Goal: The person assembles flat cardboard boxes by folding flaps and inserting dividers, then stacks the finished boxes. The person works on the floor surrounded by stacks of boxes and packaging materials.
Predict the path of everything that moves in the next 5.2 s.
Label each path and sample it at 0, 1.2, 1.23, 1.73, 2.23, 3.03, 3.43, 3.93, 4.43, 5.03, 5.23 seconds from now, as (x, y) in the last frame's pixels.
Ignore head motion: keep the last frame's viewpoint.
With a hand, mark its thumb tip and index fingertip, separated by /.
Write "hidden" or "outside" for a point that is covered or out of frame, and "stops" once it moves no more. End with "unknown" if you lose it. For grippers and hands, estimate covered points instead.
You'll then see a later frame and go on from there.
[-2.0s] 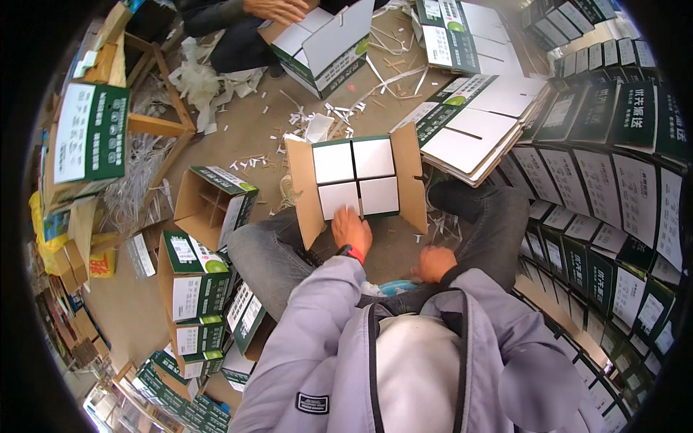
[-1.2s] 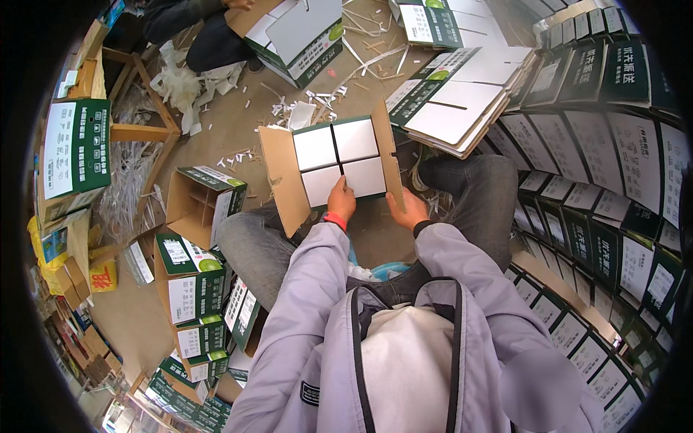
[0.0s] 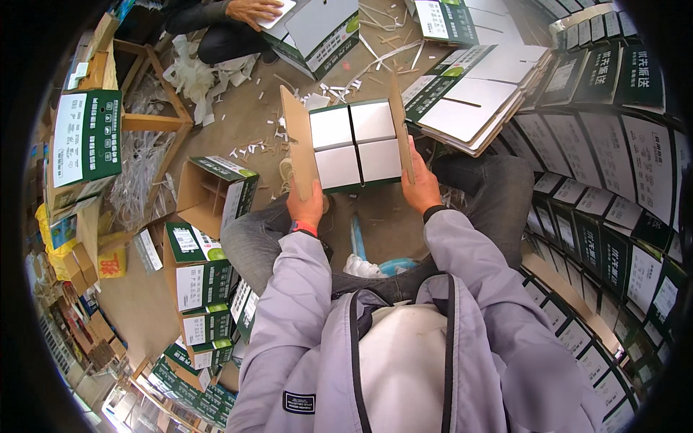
green and white cardboard box: (353, 146) (358, 149) (358, 148) (360, 140) (350, 139) (363, 149) (367, 140) (366, 151) (187, 146) (198, 413) (252, 409)
left hand: (315, 182)/(297, 168) (344, 161)/(321, 144) (345, 161)/(322, 143) (367, 158)/(350, 133) (296, 140)/(309, 138) (338, 187)/(324, 177) (344, 189)/(329, 178) (338, 183)/(338, 190) (185, 243)/(189, 238) (255, 390)/(245, 388) (255, 371)/(247, 370)
right hand: (406, 174)/(410, 138) (379, 148)/(405, 125) (378, 148)/(405, 125) (369, 149)/(376, 124) (404, 122)/(392, 124) (384, 158)/(382, 144) (384, 173)/(387, 168) (385, 163)/(380, 153) (448, 158)/(443, 146) (430, 185)/(427, 176) (425, 193)/(423, 182)

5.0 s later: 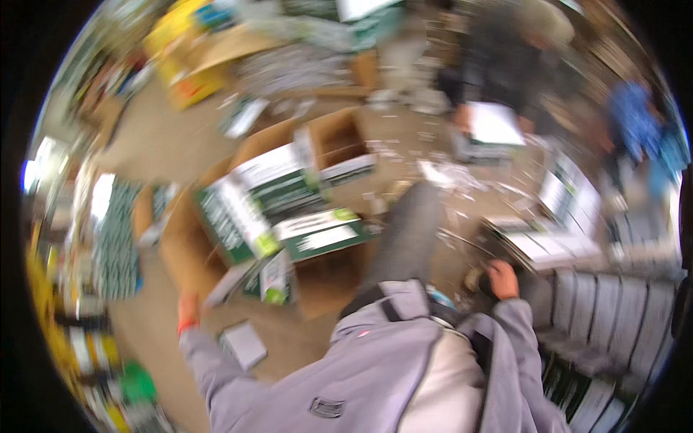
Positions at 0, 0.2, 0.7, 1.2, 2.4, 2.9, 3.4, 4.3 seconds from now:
green and white cardboard box: (219, 233) (279, 289) stops
green and white cardboard box: (545, 241) (545, 241) (547, 237) (549, 235) (462, 219) (470, 229) stops
left hand: (201, 298)/(195, 288) (220, 286)/(213, 278) (221, 263)/(214, 252) (291, 181)/(289, 172) (427, 203)/(426, 187) (435, 222)/(435, 209) (439, 221)/(441, 210) (440, 218)/(442, 203)
right hand: (490, 270)/(491, 264) (489, 270)/(491, 263) (532, 252)/(540, 253) (541, 242)/(565, 241) (489, 281)/(488, 274) (484, 274)/(481, 269) (499, 263)/(501, 257) (500, 256)/(510, 249)

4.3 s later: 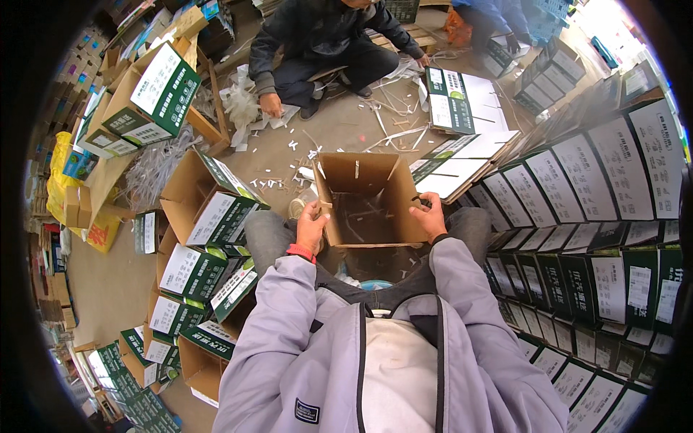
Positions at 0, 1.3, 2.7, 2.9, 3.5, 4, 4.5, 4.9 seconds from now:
green and white cardboard box: (368, 201) (356, 214) (364, 208) (358, 203) (363, 157) (362, 159) stops
left hand: (328, 215)/(322, 201) (345, 199)/(353, 183) (336, 211)/(318, 183) (318, 221)/(313, 217) (330, 181)/(319, 159) (334, 187)/(344, 163) (342, 169)/(324, 152) (345, 170)/(329, 153)
right hand: (410, 211)/(418, 197) (360, 265)/(364, 261) (408, 241)/(416, 227) (402, 220)/(405, 212) (395, 186)/(413, 160) (391, 192)/(379, 167) (380, 165)/(401, 151) (376, 161)/(393, 149)

